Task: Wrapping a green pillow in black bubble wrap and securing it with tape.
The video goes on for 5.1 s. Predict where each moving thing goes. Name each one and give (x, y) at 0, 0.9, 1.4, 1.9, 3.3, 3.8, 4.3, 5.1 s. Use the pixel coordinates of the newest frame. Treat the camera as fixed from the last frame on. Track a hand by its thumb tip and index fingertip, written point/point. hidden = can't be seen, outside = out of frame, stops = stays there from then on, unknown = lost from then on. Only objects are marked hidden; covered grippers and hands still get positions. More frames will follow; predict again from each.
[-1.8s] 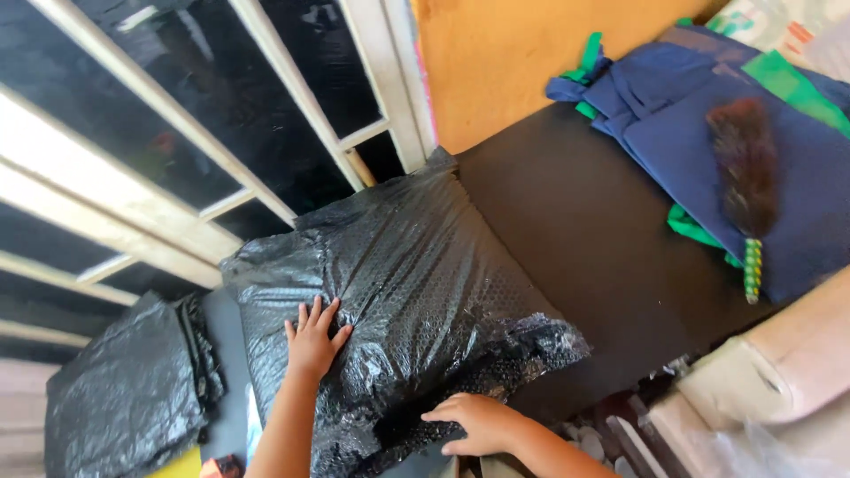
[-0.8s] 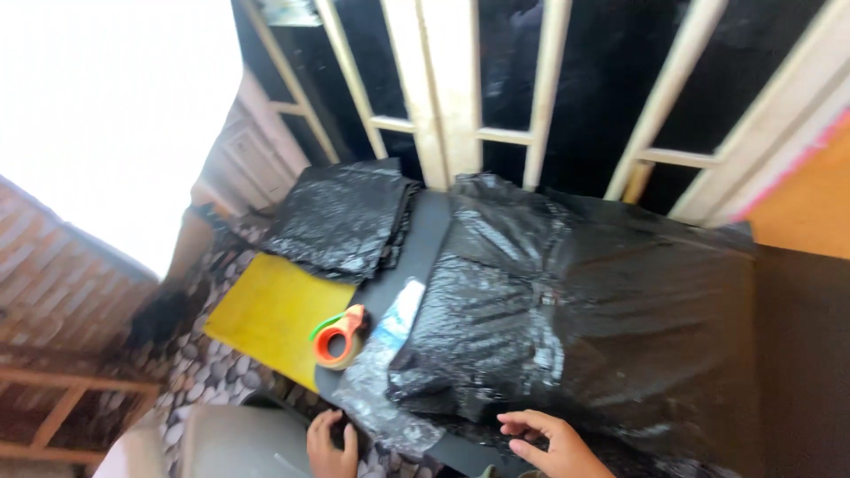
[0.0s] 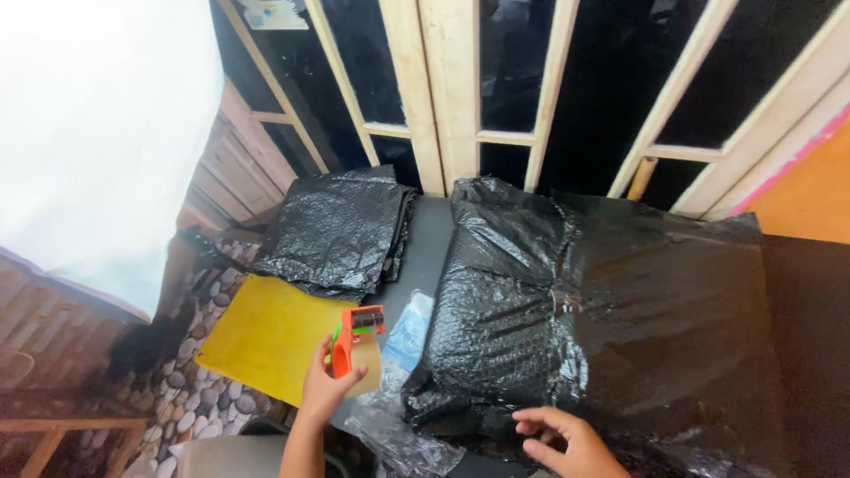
orange and green tape dispenser with tape roll: (357, 349) outside (525, 475) (526, 445) outside outside (419, 425) (296, 350)
strip of clear tape: hidden hidden hidden hidden (693, 462) (643, 448) (524, 396) (487, 413)
left hand: (364, 366)/(334, 336) outside/(548, 465) outside/(519, 476) outside/(523, 466) outside outside unknown
right hand: (526, 441)/(515, 414) outside (554, 448)/(565, 467) (554, 432)/(574, 445) (738, 429)/(757, 437) (678, 410)/(703, 422) (536, 392)/(557, 396) (514, 415)/(517, 418)

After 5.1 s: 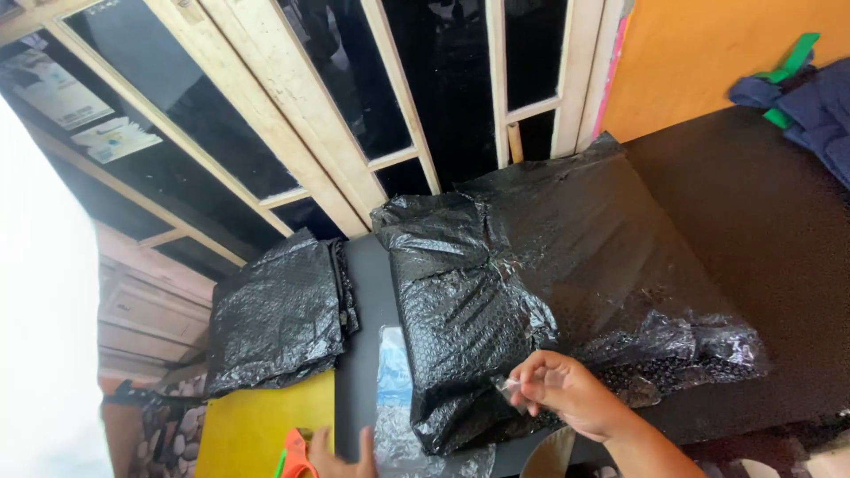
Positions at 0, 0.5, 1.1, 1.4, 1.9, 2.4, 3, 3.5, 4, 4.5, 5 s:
strip of clear tape: (499, 396) (509, 353) (503, 310) (491, 268) (487, 270) (481, 258) (501, 244) (485, 256) (486, 266) stops
left hand: (367, 430)/(338, 419) (478, 361)/(479, 363) (476, 311)/(476, 317) (469, 266)/(463, 268) (460, 274)/(459, 278) (460, 261)/(460, 263) (493, 289)/(489, 266) (494, 284)/(460, 244) (484, 279)/(448, 246) (482, 272)/(448, 239) (489, 287)/(445, 250)
right hand: (521, 385)/(525, 385) (542, 332)/(547, 330) (534, 291)/(539, 289) (518, 267)/(524, 262) (508, 270)/(511, 258) (479, 267)/(477, 264) (506, 246)/(503, 244) (478, 264)/(477, 259) (474, 278)/(470, 280) (473, 278)/(465, 278) (467, 285)/(468, 290)

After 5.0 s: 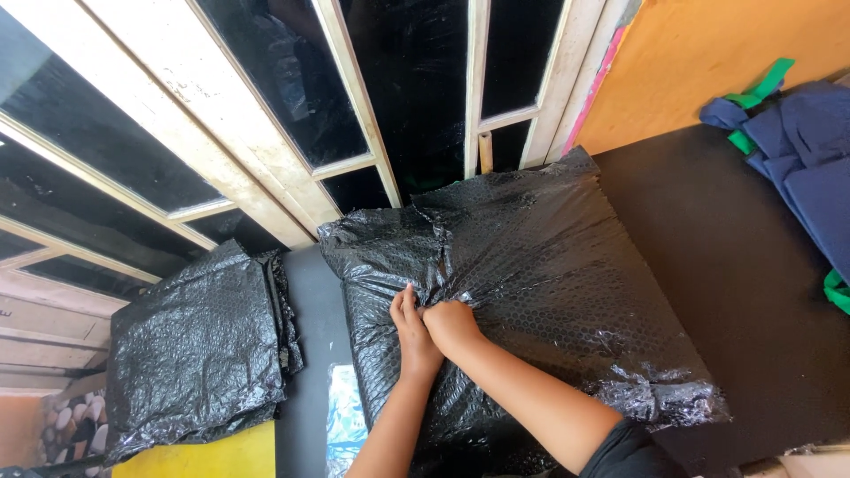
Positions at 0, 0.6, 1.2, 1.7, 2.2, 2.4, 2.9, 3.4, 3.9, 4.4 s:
left hand: (454, 327)/(406, 286) (433, 337)/(420, 295) (409, 312)/(403, 306) (415, 314)/(423, 308) (443, 350)/(440, 324) (447, 349)/(432, 308) (434, 349)/(420, 309) (425, 440)/(361, 409) outside/(368, 454) (408, 475)/(387, 472)
right hand: (428, 321)/(430, 326) (432, 320)/(426, 313) (436, 330)/(428, 301) (458, 291)/(448, 285) (498, 258)/(481, 258) (464, 307)/(464, 274) (445, 331)/(458, 283) (606, 342)/(626, 308) (596, 418)/(623, 385) (584, 439)/(594, 406)

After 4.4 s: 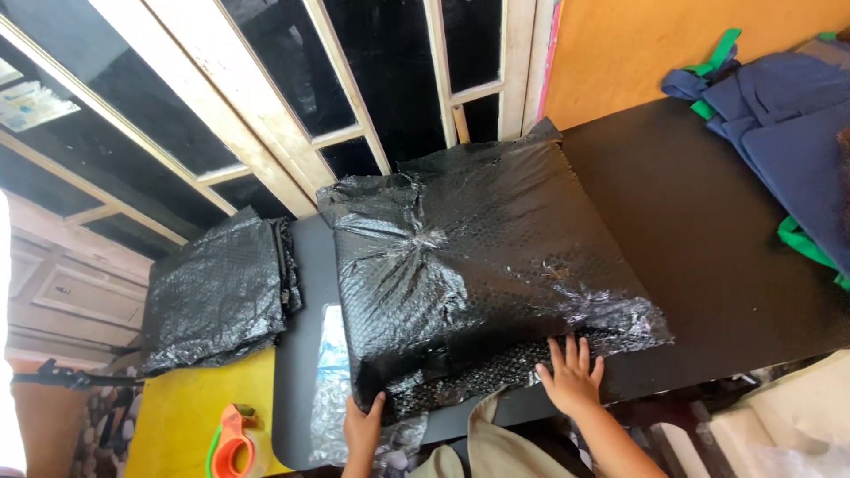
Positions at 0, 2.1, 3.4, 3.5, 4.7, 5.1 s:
orange and green tape dispenser with tape roll: (232, 447) (232, 454) (282, 425) (309, 419) (498, 363) (487, 363)
left hand: (382, 394)/(366, 396) (248, 471)/(217, 472) (291, 449)/(256, 439) (316, 446)/(285, 429) (519, 394)/(479, 361) (498, 385)/(489, 397)
right hand: (538, 362)/(551, 339) (510, 442)/(503, 367) (492, 417)/(504, 405) (484, 409)/(500, 397) (502, 316)/(513, 313) (496, 319)/(505, 318)

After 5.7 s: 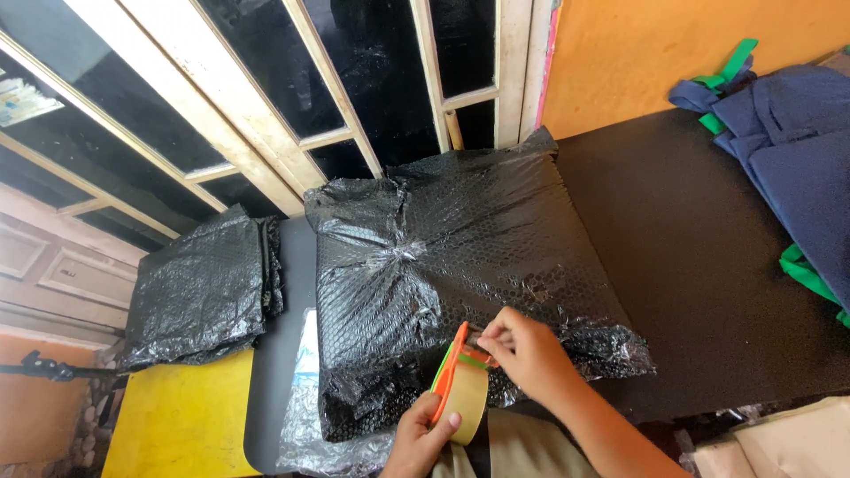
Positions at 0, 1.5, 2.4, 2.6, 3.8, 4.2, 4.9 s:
orange and green tape dispenser with tape roll: (462, 385) (486, 394) (489, 419) (491, 424) hidden (691, 429) (548, 407)
strip of clear tape: hidden (528, 324) (517, 353) (526, 379) hidden (651, 409) (716, 434)
left hand: (458, 416)/(445, 425) (478, 434)/(480, 414) (470, 468)/(465, 457) outside/(468, 458) unknown
right hand: (480, 343)/(491, 344) (529, 312)/(549, 304) (514, 336)/(530, 333) (508, 362)/(524, 358) (616, 434)/(638, 431) (655, 396)/(651, 385) (728, 420)/(710, 414)

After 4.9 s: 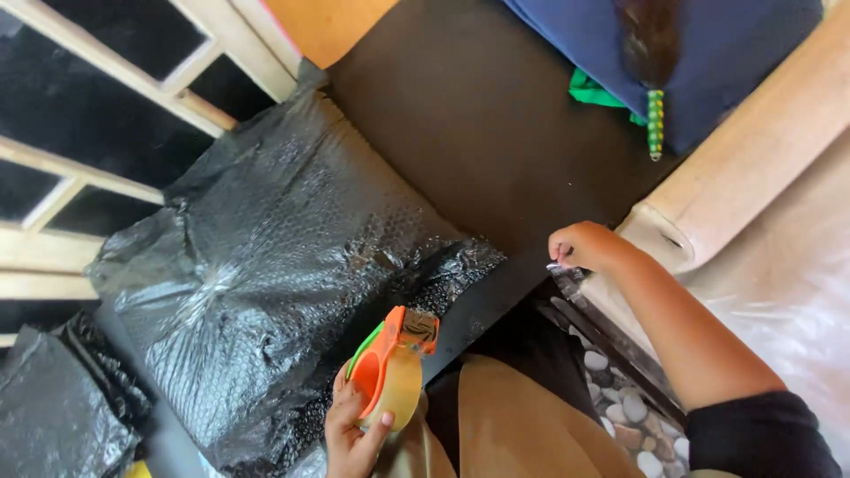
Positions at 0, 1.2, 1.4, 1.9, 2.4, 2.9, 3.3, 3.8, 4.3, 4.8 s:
orange and green tape dispenser with tape roll: (392, 368) (440, 342) (437, 359) (398, 414) (371, 473) (388, 465) (404, 441) (456, 391) (467, 406) (455, 431)
left hand: (390, 409)/(384, 412) (443, 384)/(439, 377) (439, 397)/(437, 388) (414, 466)/(405, 434) outside outside (407, 477)/(392, 475) (467, 438)/(427, 437) (469, 468)/(451, 442) outside/(437, 468)
right hand: (571, 260)/(557, 263) (551, 261)/(569, 239) (548, 252)/(564, 239) (434, 366)/(419, 333) (410, 413)/(415, 412) (427, 433)/(438, 438) (445, 424)/(462, 426) (520, 389)/(551, 390) (500, 300)/(517, 296) (480, 324)/(503, 318)

